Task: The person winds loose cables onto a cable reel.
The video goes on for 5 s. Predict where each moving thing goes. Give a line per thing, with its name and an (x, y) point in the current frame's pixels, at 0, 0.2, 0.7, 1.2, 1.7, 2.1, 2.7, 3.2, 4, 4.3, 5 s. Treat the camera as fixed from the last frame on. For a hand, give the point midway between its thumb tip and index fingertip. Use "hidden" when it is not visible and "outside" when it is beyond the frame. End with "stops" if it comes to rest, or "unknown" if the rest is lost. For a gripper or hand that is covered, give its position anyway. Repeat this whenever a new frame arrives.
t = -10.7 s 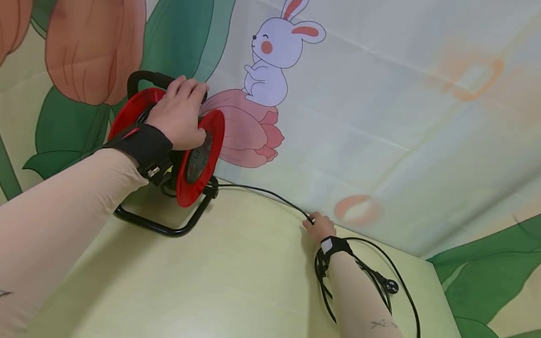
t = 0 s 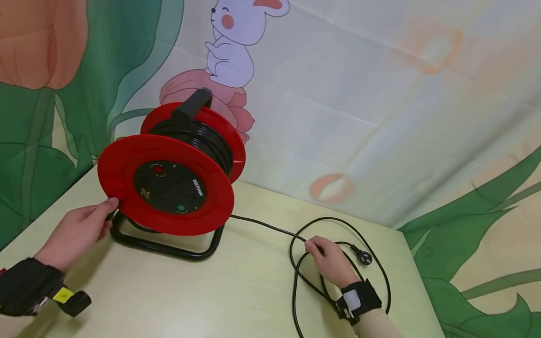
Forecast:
left hand: (126, 211) (123, 205) (119, 196) (117, 185) (121, 174) (127, 170) (128, 170) (130, 169) (145, 165) (150, 165) (169, 166)
right hand: (296, 238) (292, 238) (285, 237) (277, 237) (269, 238) (263, 238) (276, 240) (295, 244) (283, 242) (281, 242) (272, 242)

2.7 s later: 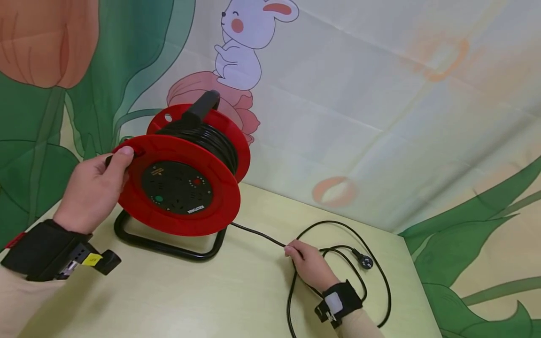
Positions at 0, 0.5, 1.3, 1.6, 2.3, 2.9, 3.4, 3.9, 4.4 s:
left hand: (137, 170) (138, 169) (153, 165) (158, 165) (178, 167) (209, 183) (218, 191) (219, 193) (225, 202)
right hand: (279, 242) (297, 247) (286, 245) (283, 244) (274, 244) (267, 242) (261, 241) (261, 243) (286, 249)

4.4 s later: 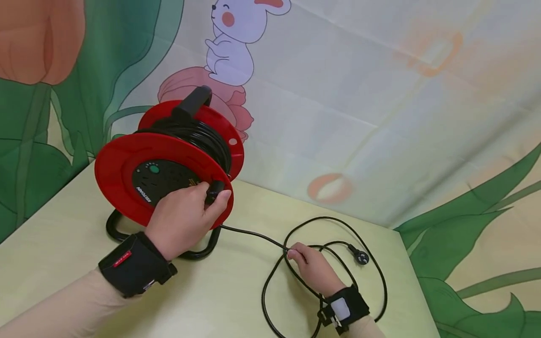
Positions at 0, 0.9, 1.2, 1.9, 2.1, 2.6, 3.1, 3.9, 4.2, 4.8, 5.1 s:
black power cable with plug: (308, 257) (328, 256) (327, 257) (326, 256) (325, 256) (325, 256) (323, 257) (319, 256) (318, 255) stops
left hand: (217, 200) (217, 201) (218, 202) (221, 209) (222, 211) (222, 213) (221, 218) (218, 227) (216, 229) (212, 233) (208, 235)
right hand: (282, 246) (331, 246) (328, 247) (322, 247) (320, 246) (318, 246) (313, 246) (305, 244) (302, 243) (294, 242) (290, 242)

